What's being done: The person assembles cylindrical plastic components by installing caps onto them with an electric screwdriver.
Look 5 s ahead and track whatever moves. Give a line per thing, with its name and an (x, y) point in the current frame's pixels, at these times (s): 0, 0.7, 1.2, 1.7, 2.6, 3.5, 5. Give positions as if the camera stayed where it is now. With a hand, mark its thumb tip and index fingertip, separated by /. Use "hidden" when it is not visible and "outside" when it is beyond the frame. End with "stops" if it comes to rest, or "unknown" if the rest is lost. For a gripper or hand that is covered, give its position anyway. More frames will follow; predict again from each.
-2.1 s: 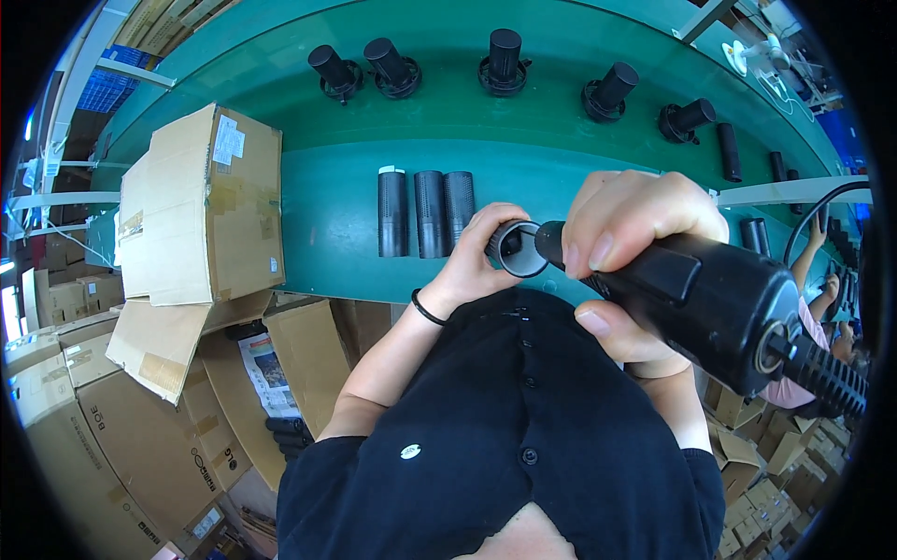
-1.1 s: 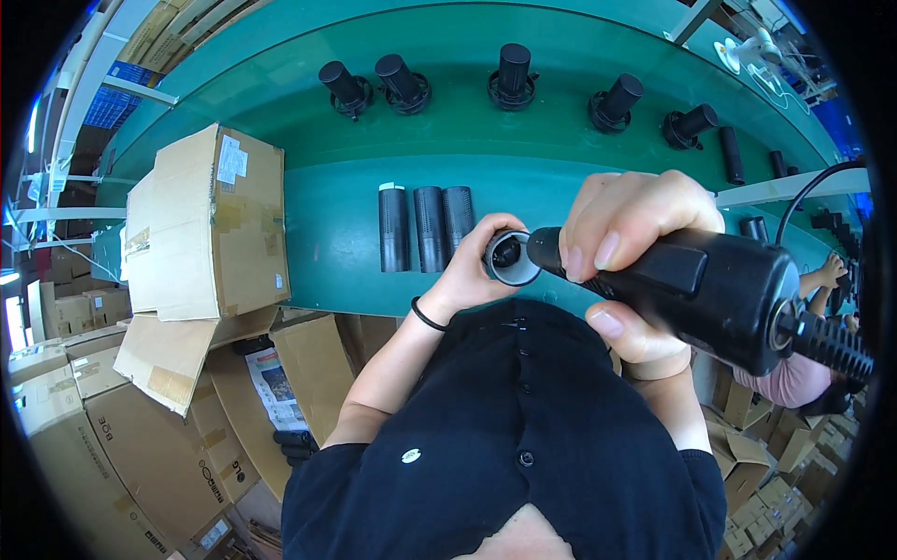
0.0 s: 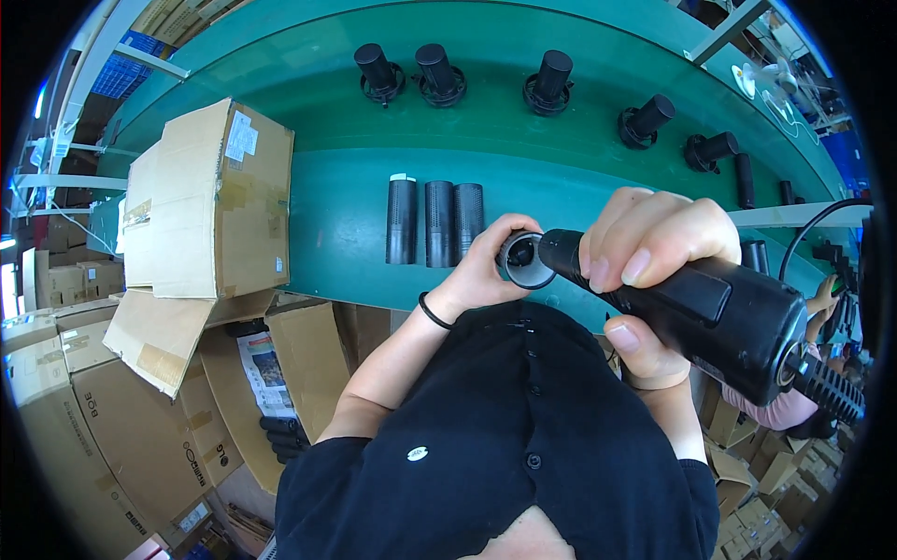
black electric screwdriver: (694, 308) (691, 311) (680, 308) (670, 300) (670, 296) hidden (663, 292)

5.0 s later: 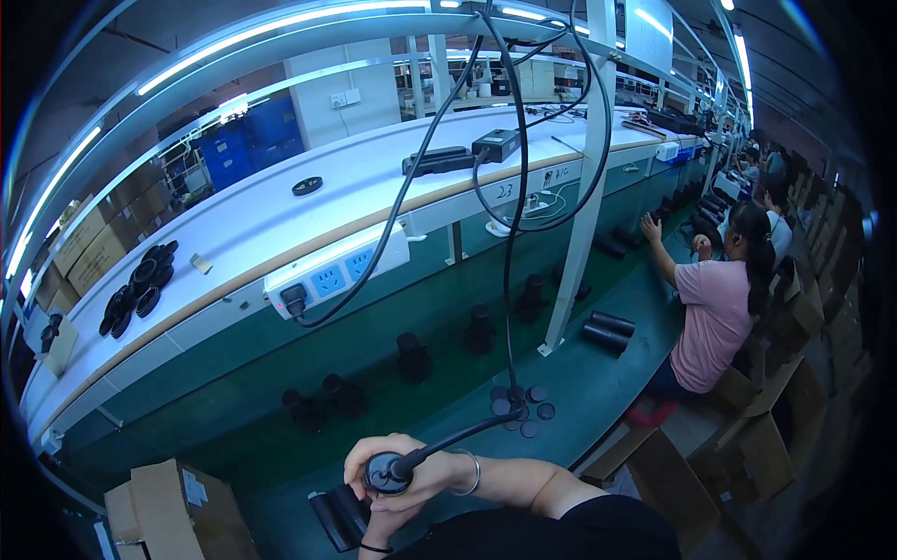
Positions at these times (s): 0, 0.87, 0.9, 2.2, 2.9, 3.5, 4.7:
black electric screwdriver: (388, 475) (477, 458) (469, 463) (417, 494) (428, 461) (581, 356) (410, 174)
black plastic tube: hidden (398, 481) (397, 482) (402, 482) (374, 482) (367, 480) (368, 499)
left hand: (427, 505)/(409, 473) (416, 482)/(385, 462) (415, 483)/(384, 463) (416, 486)/(385, 464) (390, 479)/(368, 466) (338, 470)/(344, 463) (347, 488)/(348, 483)
right hand: (377, 509)/(352, 480) (541, 481)/(530, 422) (531, 492)/(521, 432) (416, 529)/(406, 488) (482, 492)/(435, 430) (676, 392)/(626, 291) (407, 178)/(450, 158)

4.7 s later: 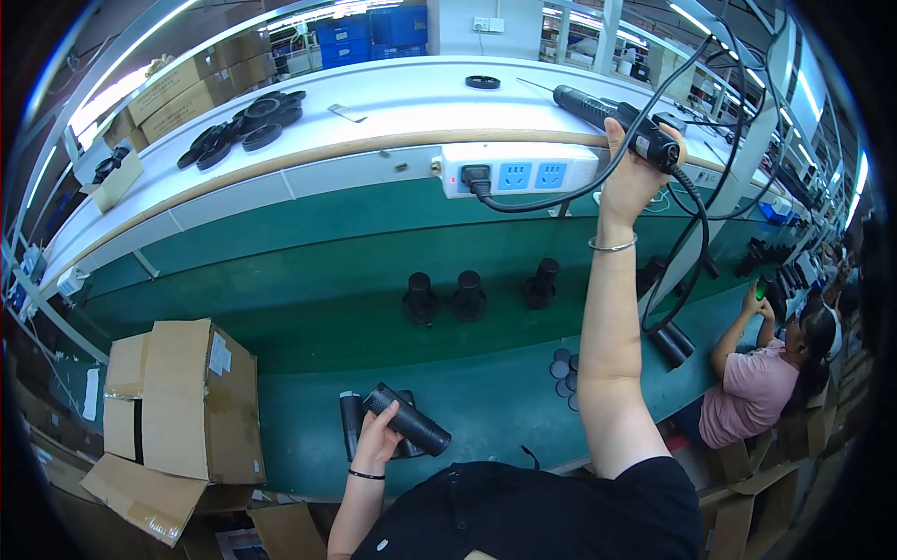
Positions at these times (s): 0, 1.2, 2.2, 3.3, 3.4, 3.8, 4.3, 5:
black plastic tube: (409, 420) (446, 399) (457, 407) (467, 415) (464, 418) stops
round black cap: (559, 368) (559, 368) (554, 378) (483, 411) (479, 411) (478, 412) (474, 412) (469, 417)
left hand: (394, 402)/(395, 397) (473, 417)/(454, 386) (452, 401)/(441, 390) (489, 434)/(476, 403) (490, 433)/(478, 403) (500, 442)/(483, 402) (501, 442)/(483, 402) (490, 432)/(476, 404)
right hand: (617, 125)/(654, 127) (462, 427)/(461, 403) (554, 388)/(558, 366) (492, 427)/(483, 399) (488, 428)/(480, 400) (493, 430)/(482, 404) (495, 428)/(479, 405) (480, 422)/(470, 412)

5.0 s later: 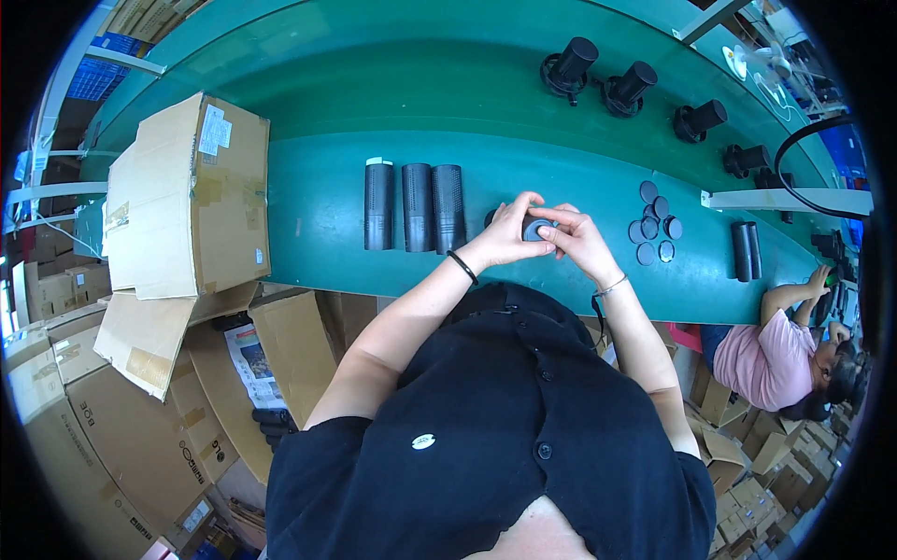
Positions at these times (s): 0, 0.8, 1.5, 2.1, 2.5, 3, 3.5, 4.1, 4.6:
black plastic tube: (524, 225) (517, 124) (493, 65) stops
black plastic tube: (448, 207) (448, 207) (448, 207) (488, 230) (515, 246) (539, 264) (527, 229) stops
round black cap: (538, 230) (507, 90) (492, 39) stops
round black cap: (645, 253) (645, 253) (648, 263) (601, 227) (581, 214) (567, 237) (554, 222) (541, 228) (538, 227)
left hand: (548, 247)/(540, 204) (509, 146)/(489, 133) (467, 148)/(450, 140) (492, 240)/(488, 203) (520, 271)/(532, 216) (533, 295)/(559, 254) (535, 252)/(531, 208) (546, 264)/(541, 205) (550, 272)/(541, 205)
right hand: (541, 231)/(532, 213) (580, 233)/(571, 228) (636, 263)/(654, 255) (620, 219)/(589, 191) (592, 229)/(590, 186) (586, 202)/(545, 207) (556, 232)/(551, 196) (545, 247)/(542, 209) (541, 248)/(540, 210)

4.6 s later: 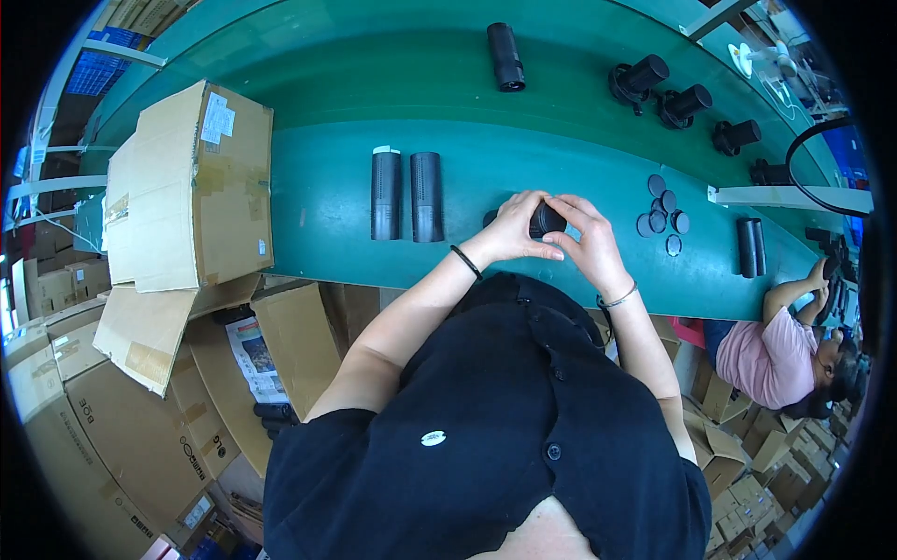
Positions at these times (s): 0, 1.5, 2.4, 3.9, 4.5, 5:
black plastic tube: (531, 220) (533, 216) (522, 218) (507, 105) (479, 37) (494, 51)
round black cap: (551, 217) (588, 214) (541, 215) (500, 71) (475, 13) (486, 25)
left hand: (559, 263)/(550, 197) (544, 243)/(539, 194) (559, 250)/(547, 198) (507, 134)/(481, 119) (454, 98)/(439, 85) (441, 188)/(426, 176)
right hand: (551, 239)/(550, 201) (619, 218)/(578, 184) (555, 236)/(546, 202) (570, 211)/(561, 205) (648, 202)/(659, 185) (640, 196)/(654, 181)

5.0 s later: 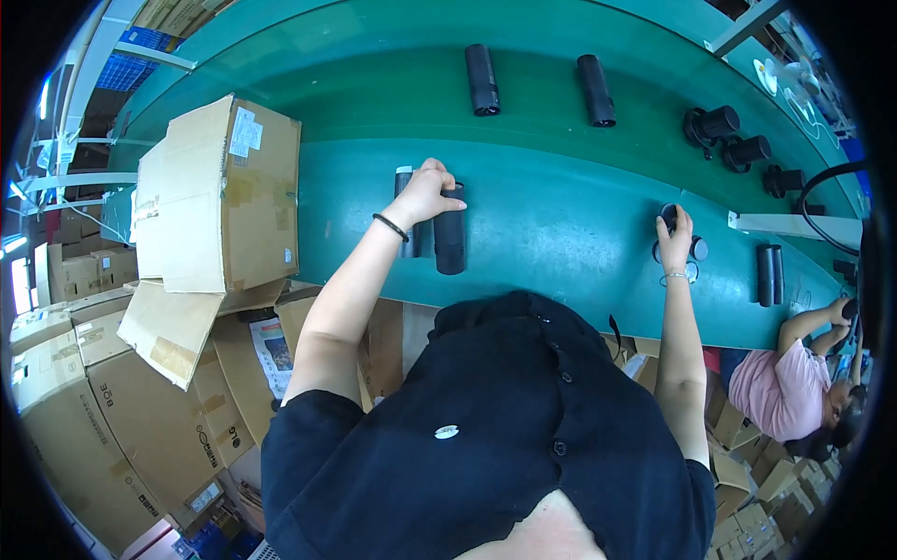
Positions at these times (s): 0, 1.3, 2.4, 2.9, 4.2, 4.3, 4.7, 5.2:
black plastic tube: (450, 230) (513, 232) (541, 236) (537, 239) (535, 238) (534, 237) (534, 237) (521, 241)
round black cap: (669, 216) (592, 247) (556, 236) (552, 238) (552, 237) (551, 236) (547, 237) (536, 246)
left hand: (462, 207)/(448, 195) (528, 228)/(520, 193) (559, 256)/(558, 213) (561, 271)/(562, 215) (565, 251)/(560, 219) (566, 251)/(561, 220) (566, 250)/(559, 219) (556, 262)/(552, 212)
right hand: (661, 221)/(676, 206) (604, 247)/(586, 213) (563, 258)/(558, 215) (561, 258)/(559, 218) (556, 261)/(556, 221) (555, 260)/(556, 220) (554, 259)/(553, 219) (545, 244)/(536, 227)

